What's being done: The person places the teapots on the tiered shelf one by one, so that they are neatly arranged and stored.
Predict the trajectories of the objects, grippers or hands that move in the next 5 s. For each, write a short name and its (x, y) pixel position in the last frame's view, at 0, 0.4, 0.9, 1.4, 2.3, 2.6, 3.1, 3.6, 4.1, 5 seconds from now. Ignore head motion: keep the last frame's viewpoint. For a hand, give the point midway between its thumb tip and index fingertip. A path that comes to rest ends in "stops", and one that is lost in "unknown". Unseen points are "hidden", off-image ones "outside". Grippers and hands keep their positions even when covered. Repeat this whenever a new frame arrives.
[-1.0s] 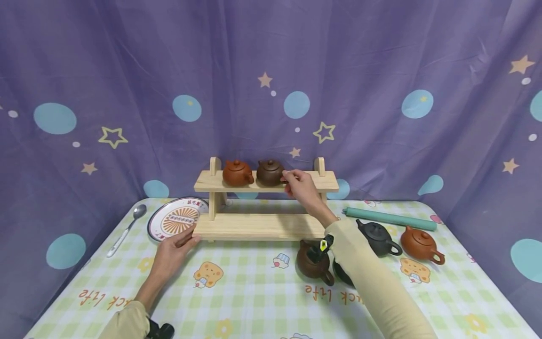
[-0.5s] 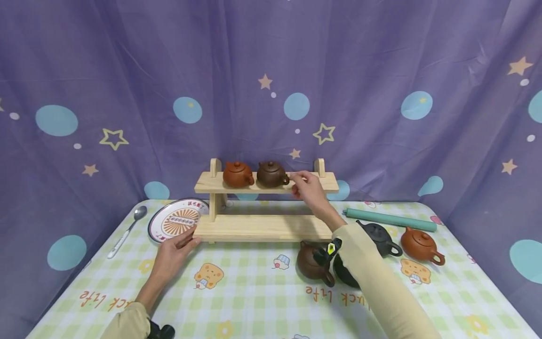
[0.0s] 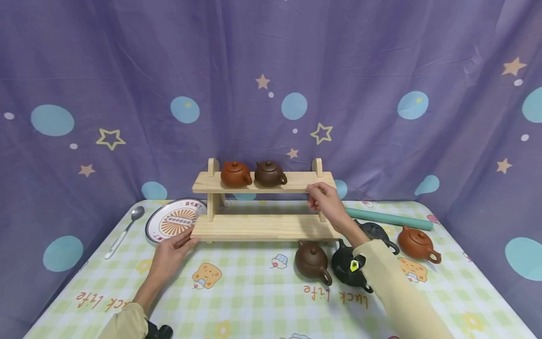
right hand: (301, 188) (312, 197) (330, 214) (347, 230) (373, 254) (375, 264) (371, 279) (366, 281) (361, 282) (357, 282)

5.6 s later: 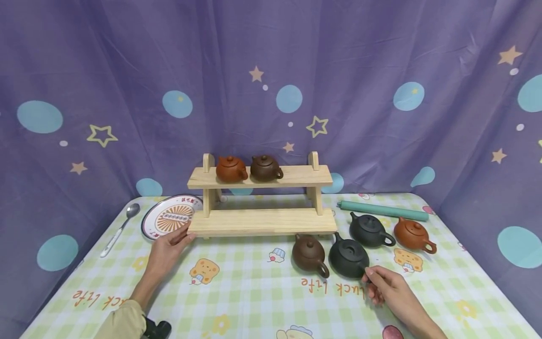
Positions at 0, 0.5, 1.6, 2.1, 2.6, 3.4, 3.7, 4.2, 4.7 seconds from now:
wide black clay teapot: (349, 258) (349, 258) (353, 251) (349, 231) (342, 210) (329, 193) (325, 187) (319, 179) (313, 173)
right hand: (357, 274) (359, 272) (370, 267) (368, 248) (359, 227) (344, 204) (339, 197) (333, 188) (325, 182)

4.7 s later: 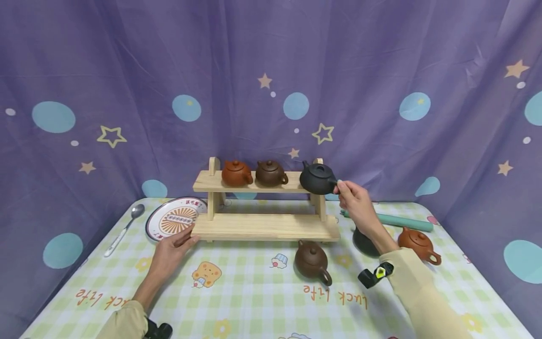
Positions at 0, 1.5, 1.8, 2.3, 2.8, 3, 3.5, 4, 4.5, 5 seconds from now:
wide black clay teapot: (318, 179) (307, 175) stops
right hand: (330, 188) (318, 183) (316, 182) (314, 182) (313, 181) (313, 181) (323, 182) (331, 202) (332, 221) (334, 243)

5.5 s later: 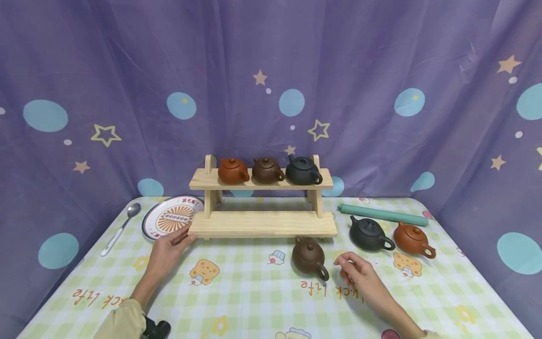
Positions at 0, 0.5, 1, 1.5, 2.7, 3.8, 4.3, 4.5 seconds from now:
round brown clay teapot: (308, 256) (308, 256) (308, 256) (308, 256) (308, 255) (303, 251) (293, 241) (288, 239)
right hand: (330, 259) (324, 267) (317, 271) (313, 271) (314, 269) (312, 264) (303, 254) (298, 251)

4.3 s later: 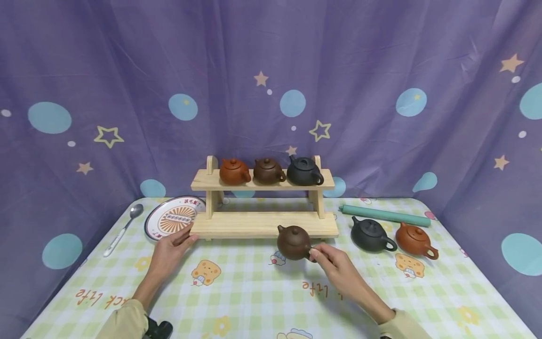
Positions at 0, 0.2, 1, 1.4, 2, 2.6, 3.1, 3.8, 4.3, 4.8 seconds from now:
round brown clay teapot: (294, 242) (289, 239) (271, 229) (263, 226) (254, 223) (247, 220) (241, 218) (236, 219) stops
right hand: (304, 255) (299, 252) (280, 240) (272, 236) (263, 233) (254, 229) (247, 227) (241, 228) stops

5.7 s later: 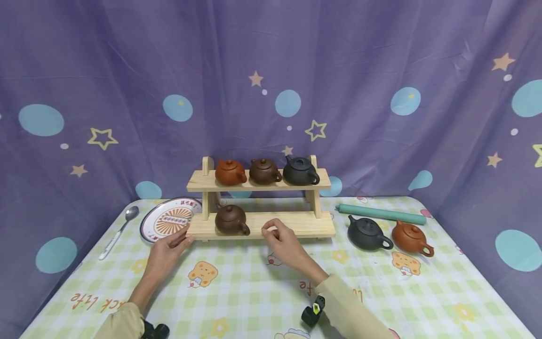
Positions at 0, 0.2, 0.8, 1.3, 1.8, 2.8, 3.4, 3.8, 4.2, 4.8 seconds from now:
right hand: (255, 231) (264, 232) (288, 240) (314, 242) (338, 239) (380, 237) (387, 237) (383, 238) (379, 240) (379, 240)

